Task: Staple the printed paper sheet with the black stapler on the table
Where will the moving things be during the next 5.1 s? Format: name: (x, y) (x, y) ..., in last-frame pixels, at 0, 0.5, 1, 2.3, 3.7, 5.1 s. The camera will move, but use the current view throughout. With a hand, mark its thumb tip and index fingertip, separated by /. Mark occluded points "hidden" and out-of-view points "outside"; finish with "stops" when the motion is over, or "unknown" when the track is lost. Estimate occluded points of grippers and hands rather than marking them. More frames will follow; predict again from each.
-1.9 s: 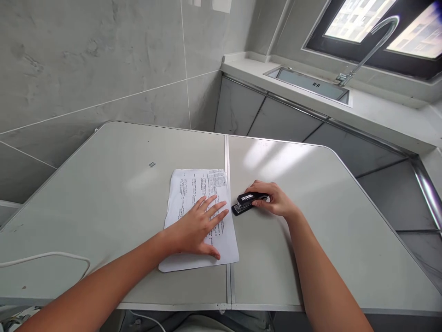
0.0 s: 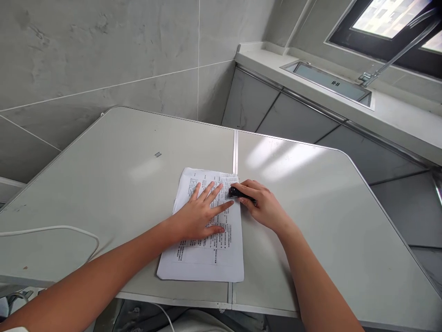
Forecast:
black stapler: (243, 194) (255, 186) (211, 208) (221, 207) (226, 205) (226, 208)
right hand: (242, 196)/(230, 187) (255, 187)/(248, 178) (217, 213)/(208, 197) (232, 216)/(221, 207) (231, 217)/(228, 207) (227, 211)/(222, 200)

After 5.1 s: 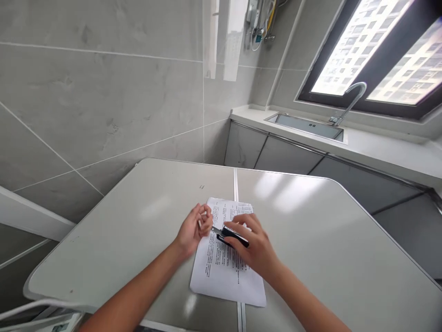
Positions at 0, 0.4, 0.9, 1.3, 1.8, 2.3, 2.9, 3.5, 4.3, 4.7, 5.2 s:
black stapler: (233, 237) (230, 235) (234, 240) (234, 240) (236, 240) (242, 234) (243, 232) (243, 231) (239, 249) (236, 258) (273, 216)
small strip of staples: (202, 186) (202, 186) hidden hidden hidden (217, 217) (224, 221) (223, 220) hidden hidden hidden
left hand: (203, 203)/(208, 218) (224, 202)/(232, 220) (202, 192)/(206, 186) (199, 199)/(204, 197) (215, 207)/(213, 206) (219, 212)/(220, 207) (224, 220)/(229, 220) (224, 220)/(226, 220) (229, 234)/(227, 236) (230, 236)/(230, 237) (234, 248)/(241, 228)
right hand: (230, 234)/(225, 224) (229, 226)/(219, 225) (269, 197)/(266, 198) (263, 188)/(260, 191) (243, 236)/(239, 226) (246, 235)/(241, 222) (249, 231)/(244, 220) (249, 231)/(244, 220) (247, 246)/(240, 237) (244, 252)/(238, 242) (271, 216)/(269, 207)

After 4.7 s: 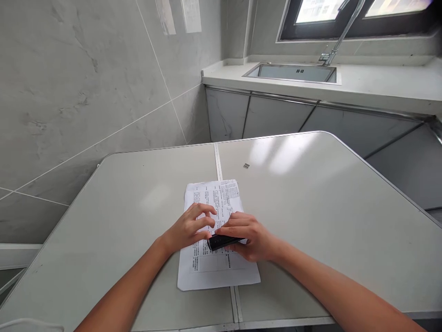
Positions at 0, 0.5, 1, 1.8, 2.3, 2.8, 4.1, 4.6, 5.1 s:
printed paper sheet: (217, 234) (216, 234) (214, 236) (209, 244) (209, 244) (209, 244) (209, 244) (209, 245) (242, 228)
black stapler: (226, 242) (260, 189) (255, 203) (240, 203) (238, 202) (236, 203) (232, 197) (197, 242) (232, 230)
left hand: (211, 226)/(210, 227) (220, 234)/(225, 211) (220, 234)/(227, 211) (224, 241)/(234, 216) (225, 242)/(233, 216) (225, 241)/(233, 216) (187, 198)/(190, 204) (153, 185)/(150, 200) (157, 187)/(152, 200)
right hand: (226, 242)/(217, 234) (256, 191)/(254, 182) (247, 209)/(240, 199) (244, 205)/(230, 197) (241, 204)/(228, 198) (239, 205)/(226, 201) (238, 200)/(234, 190) (209, 241)/(198, 231) (241, 230)/(233, 220)

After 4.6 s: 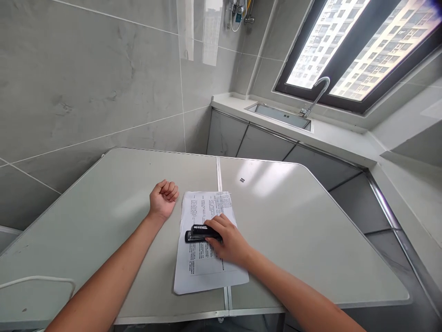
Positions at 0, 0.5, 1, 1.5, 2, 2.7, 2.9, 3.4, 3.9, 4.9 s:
printed paper sheet: (209, 242) (236, 231) (258, 234) (257, 235) (257, 235) (257, 235) (257, 235) (256, 243) (228, 252) (183, 242)
black stapler: (203, 234) (234, 226) (258, 228) stops
left hand: (168, 181)/(161, 194) (171, 183)/(163, 194) (167, 177)/(169, 185) (169, 183)/(163, 187) (170, 185)/(162, 192) (172, 185)/(164, 192) (173, 187)/(165, 192) (175, 189)/(168, 192) (176, 188)/(169, 191) (160, 183)/(151, 189)
right hand: (210, 237)/(202, 227) (237, 230)/(232, 221) (261, 232)/(255, 221) (271, 190)/(272, 195) (272, 191)/(272, 196) (271, 191)/(271, 196) (270, 191)/(269, 194) (237, 217)/(226, 206) (209, 223)/(199, 212) (239, 180)/(238, 178)

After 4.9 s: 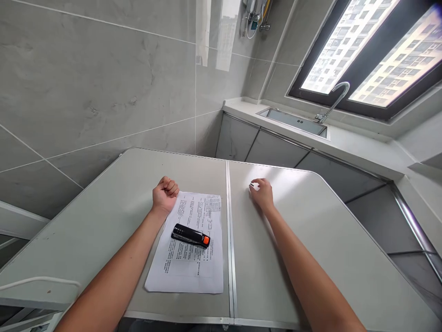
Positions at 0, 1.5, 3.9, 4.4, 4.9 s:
right hand: (250, 185)/(248, 183) (223, 206)/(219, 208) (223, 212)/(220, 214) (223, 212)/(220, 214) (222, 220)/(220, 215)

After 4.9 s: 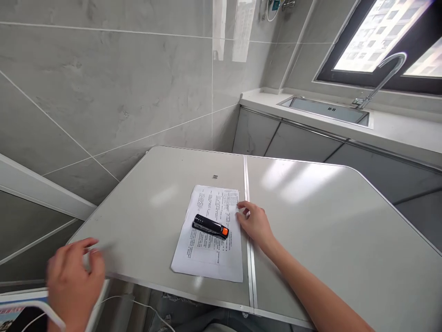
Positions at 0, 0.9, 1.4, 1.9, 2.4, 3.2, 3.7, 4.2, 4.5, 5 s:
printed paper sheet: (211, 232) (219, 231) (248, 229) (266, 234) stops
black stapler: (211, 227) (211, 227) (211, 227) (238, 222) (238, 203) (239, 203) (234, 203) (238, 203) stops
right hand: (240, 213)/(237, 208) (243, 224)/(239, 222) (267, 225)/(268, 221) (250, 237)/(249, 221) (246, 208)/(241, 198) (263, 203)/(272, 213) (243, 210)/(242, 202) (247, 207)/(236, 203) (248, 207)/(235, 203) (247, 212)/(246, 204)

